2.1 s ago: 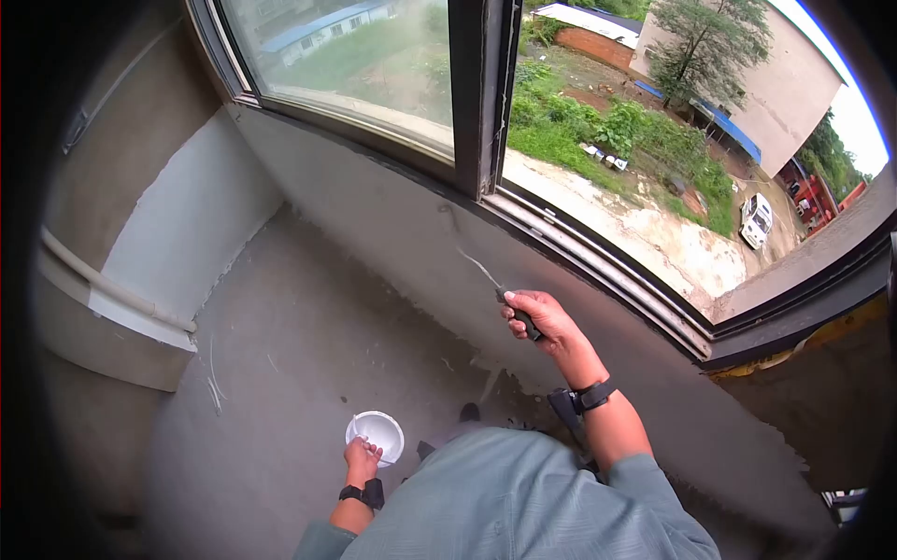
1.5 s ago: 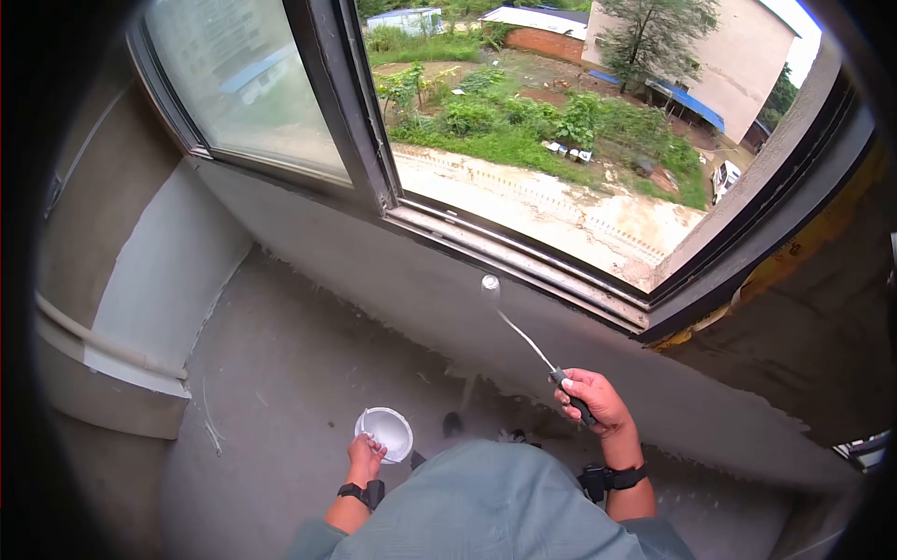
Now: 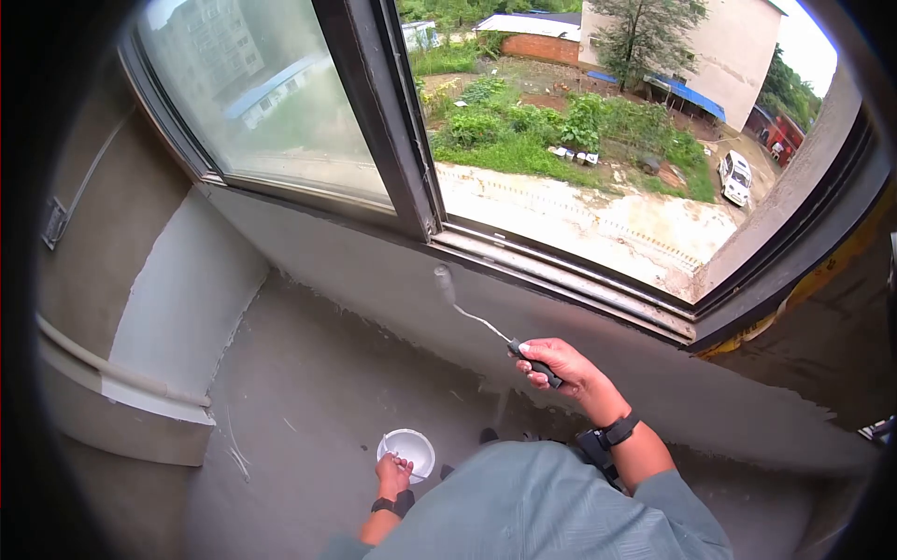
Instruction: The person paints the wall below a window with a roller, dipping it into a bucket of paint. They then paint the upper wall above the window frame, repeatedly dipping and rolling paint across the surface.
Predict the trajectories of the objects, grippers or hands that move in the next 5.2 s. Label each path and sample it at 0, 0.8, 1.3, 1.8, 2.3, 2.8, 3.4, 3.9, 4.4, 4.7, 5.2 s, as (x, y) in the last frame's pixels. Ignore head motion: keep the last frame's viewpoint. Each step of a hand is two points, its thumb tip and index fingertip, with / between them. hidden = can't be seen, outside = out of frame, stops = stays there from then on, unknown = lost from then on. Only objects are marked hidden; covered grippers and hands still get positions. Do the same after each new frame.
small paint roller with black handle: (485, 323) (577, 359) (668, 399) (628, 385) (516, 338) (454, 312) (571, 355) (664, 400) (613, 366) (595, 356) (581, 340)
small white paint bucket: (405, 456) (427, 457) (454, 442) (440, 442) (414, 453) (404, 456) (424, 454) (451, 446) (438, 449) (424, 458) (419, 453)
left hand: (392, 453)/(395, 452) (413, 453)/(416, 451) (439, 440)/(441, 438) (426, 439)/(429, 438) (399, 450)/(404, 449) (389, 455)/(392, 455) (411, 451)/(413, 450) (435, 444)/(438, 442) (423, 449)/(426, 449) (414, 457)/(416, 455) (407, 454)/(409, 453)
right hand: (523, 346)/(517, 358) (618, 392)/(607, 399) (700, 437)/(685, 439) (664, 421)/(650, 424) (554, 365)/(552, 376) (477, 329)/(482, 341) (612, 387)/(603, 396) (698, 442)/(684, 441) (637, 436)/(651, 423) (620, 411)/(626, 406) (606, 390)/(616, 384)

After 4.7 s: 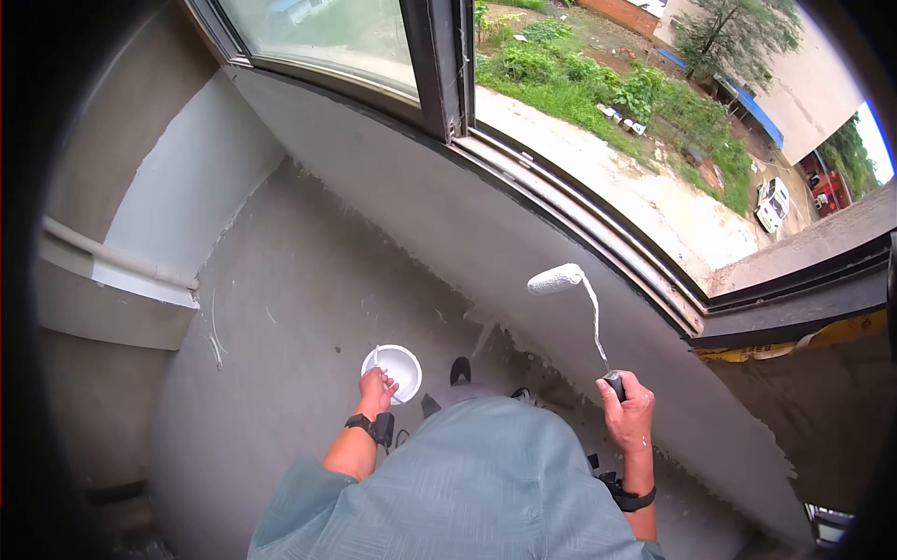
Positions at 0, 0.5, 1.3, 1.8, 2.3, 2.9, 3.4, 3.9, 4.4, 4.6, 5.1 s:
small paint roller with black handle: (596, 315) (585, 293) (426, 182) (471, 219) (608, 334) (708, 456) (674, 414) (655, 390) (724, 469) (738, 486) (750, 507)
small white paint bucket: (391, 374) (387, 367) (361, 390) (367, 395) (409, 395) (448, 395) (450, 394) (457, 399) (524, 439) (552, 455) (552, 458)
left hand: (381, 370)/(384, 369) (375, 366)/(378, 366) (350, 390)/(354, 389) (355, 393)/(358, 391) (389, 392)/(393, 391) (428, 388)/(432, 389) (433, 384)/(436, 386) (441, 391)/(443, 394) (508, 431)/(510, 435) (536, 449)/(539, 451) (544, 448)/(546, 451)
right hand: (604, 382)/(612, 379) (596, 355)/(608, 352) (446, 228)/(457, 236) (495, 267)/(502, 278) (629, 389)/(629, 384) (704, 494)/(706, 487) (675, 463)/(673, 456) (659, 434)/(659, 424) (719, 501)/(718, 493) (733, 515)/(734, 508) (736, 533)/(736, 532)

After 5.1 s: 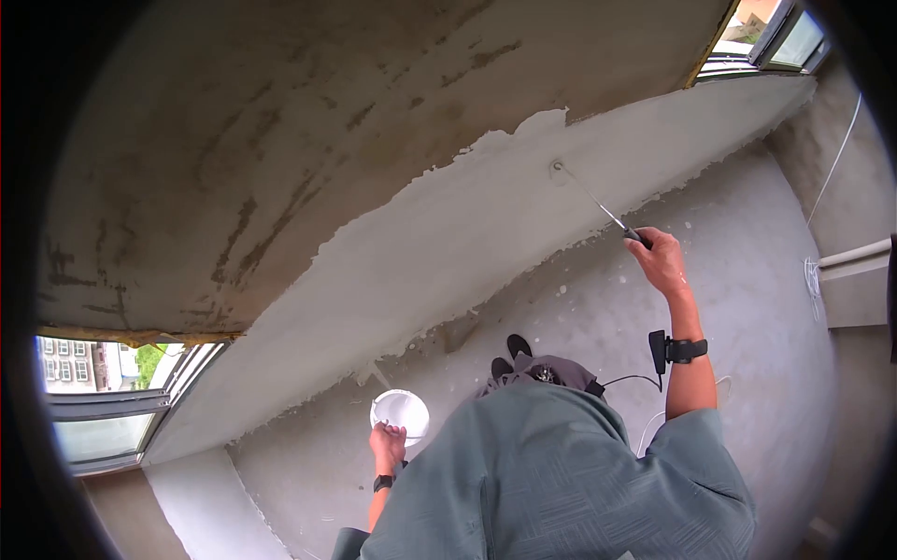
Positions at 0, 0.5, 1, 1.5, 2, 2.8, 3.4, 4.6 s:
small paint roller with black handle: (597, 203) (470, 276) (475, 264) (615, 187) (692, 154) (736, 125) (759, 114) (761, 105)
small white paint bucket: (399, 417) (406, 413) (420, 410) (475, 360) (538, 313) (585, 246) (665, 195) (701, 164)
left hand: (382, 422)/(385, 421) (387, 418)/(390, 418) (404, 411)/(406, 411) (456, 363)/(458, 361) (521, 308)/(522, 309) (571, 241)/(574, 244) (657, 191)/(659, 194) (696, 162)/(699, 166)
right hand: (629, 241)/(635, 235) (510, 301)/(518, 294) (524, 285)/(527, 278) (652, 218)/(651, 215) (715, 183)/(712, 182) (756, 153)/(756, 153) (774, 138)/(773, 139) (782, 121)/(779, 118)

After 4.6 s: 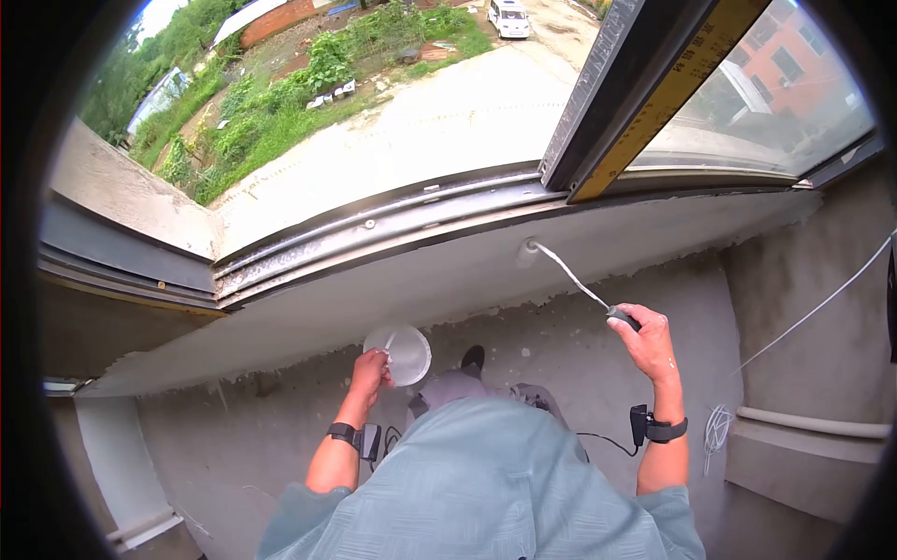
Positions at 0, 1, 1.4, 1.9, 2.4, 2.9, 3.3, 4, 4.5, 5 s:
small paint roller with black handle: (573, 277) (493, 264) (525, 256) (524, 285) (598, 251) (550, 266) (488, 280) (367, 311) (287, 344) (298, 340)
small white paint bucket: (398, 354) (429, 412) (435, 437) (417, 432) (418, 421) (420, 428) (417, 444) (408, 459) (406, 465) (416, 470)
left hand: (384, 352)/(389, 358) (415, 427)/(418, 425) (421, 447)/(424, 444) (408, 440)/(413, 439) (406, 429)/(410, 428) (408, 435)/(411, 433) (409, 450)/(413, 449) (400, 466)/(405, 464) (398, 473)/(404, 470) (405, 476)/(410, 473)
right hand: (614, 322)/(619, 310) (561, 287)/(553, 277) (587, 276)/(583, 266) (595, 272)/(588, 254) (651, 264)/(648, 246) (604, 274)/(602, 255) (551, 279)/(543, 259) (427, 305)/(421, 284) (340, 337)/(337, 312) (353, 331)/(353, 307)

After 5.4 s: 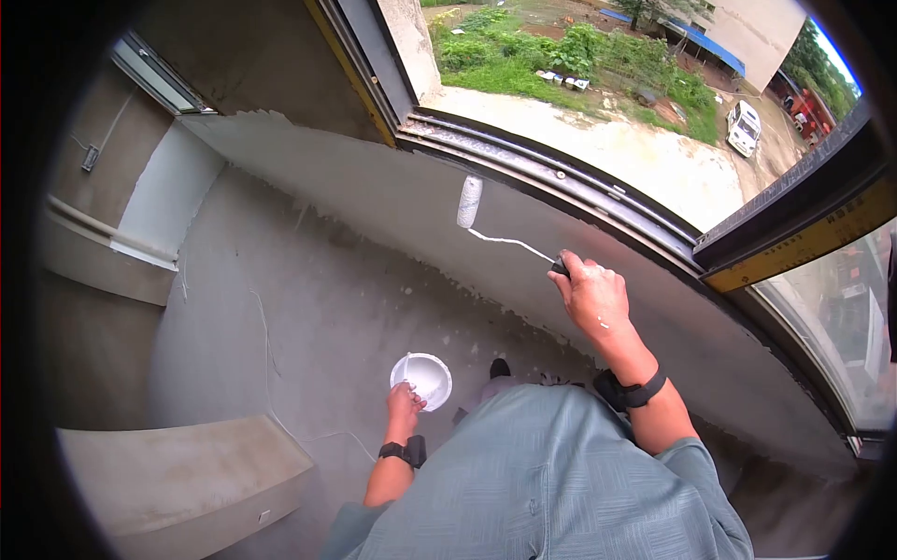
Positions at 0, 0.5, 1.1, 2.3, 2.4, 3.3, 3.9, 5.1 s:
small paint roller with black handle: (502, 241) (612, 299) (712, 363) (593, 282) (565, 268) (465, 218) (640, 308) (738, 390)
small white paint bucket: (421, 382) (460, 395) (489, 400) (438, 400) (433, 402) (415, 417) (457, 401) (485, 404)
left hand: (408, 383)/(412, 385) (442, 395)/(444, 395) (472, 397)/(474, 397) (422, 399)/(426, 399) (417, 400)/(422, 400) (402, 418)/(405, 417) (437, 402)/(441, 403) (469, 397)/(471, 399)
right hand: (556, 276)/(570, 262) (657, 337)/(666, 321) (740, 398)/(749, 384) (643, 319)/(652, 301) (619, 304)/(630, 287) (514, 246)/(531, 240) (677, 343)/(686, 330) (756, 421)/(765, 435)

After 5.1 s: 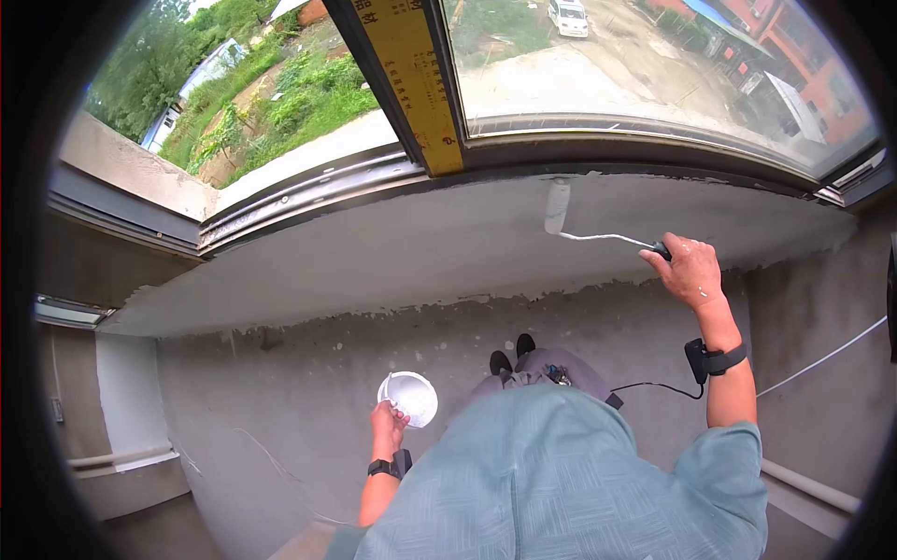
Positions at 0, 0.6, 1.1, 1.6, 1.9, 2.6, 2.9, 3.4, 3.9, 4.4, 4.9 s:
small paint roller with black handle: (597, 237) (611, 232) (633, 226) (691, 223) (720, 225) (694, 218) (723, 226) (724, 229) (694, 300) (698, 305) (680, 330)
small white paint bucket: (406, 399) (418, 402) (480, 392) (523, 398) (524, 389) (521, 386) (517, 390) (535, 362) (627, 341) (677, 346) (667, 334)
left hand: (389, 402)/(393, 402) (404, 408)/(408, 407) (459, 400)/(462, 400) (503, 404)/(506, 405) (507, 398)/(510, 397) (504, 393)/(508, 394) (500, 392)/(503, 392) (518, 369)/(523, 371) (614, 354)/(620, 354) (661, 353)/(667, 355) (659, 337)/(665, 341)
right hand: (646, 252)/(674, 257) (660, 246)/(685, 247) (678, 231)/(693, 230) (727, 231)/(739, 229) (750, 236)/(764, 238) (729, 230)/(743, 231) (751, 244)/(765, 246) (751, 246)/(765, 250) (727, 294)/(728, 285) (730, 316)/(729, 314) (712, 323)/(714, 314)

